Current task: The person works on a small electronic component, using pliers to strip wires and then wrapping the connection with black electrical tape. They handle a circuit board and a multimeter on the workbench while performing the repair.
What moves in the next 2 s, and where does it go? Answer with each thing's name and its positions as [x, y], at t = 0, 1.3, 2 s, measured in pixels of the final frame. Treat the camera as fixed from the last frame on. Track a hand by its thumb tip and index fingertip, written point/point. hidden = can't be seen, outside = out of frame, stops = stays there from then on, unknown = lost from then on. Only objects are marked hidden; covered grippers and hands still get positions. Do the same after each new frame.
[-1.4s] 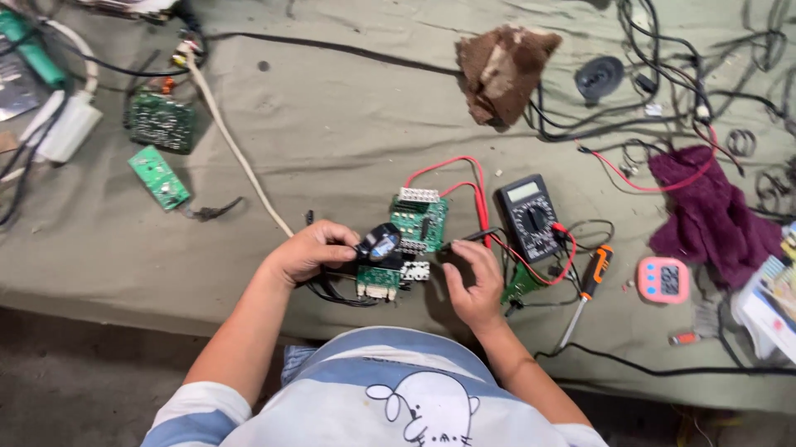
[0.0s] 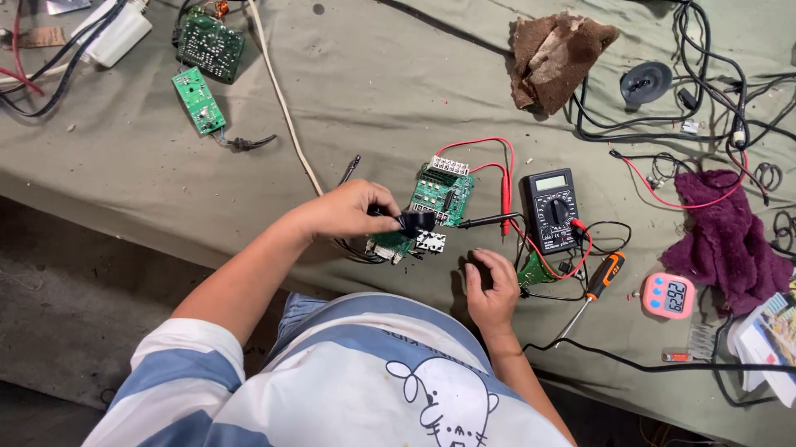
roll of black electrical tape: [417, 222] [377, 181] [377, 181]
left hand: [395, 228]/[399, 226] [93, 90]/[89, 75] [95, 109]/[82, 98]

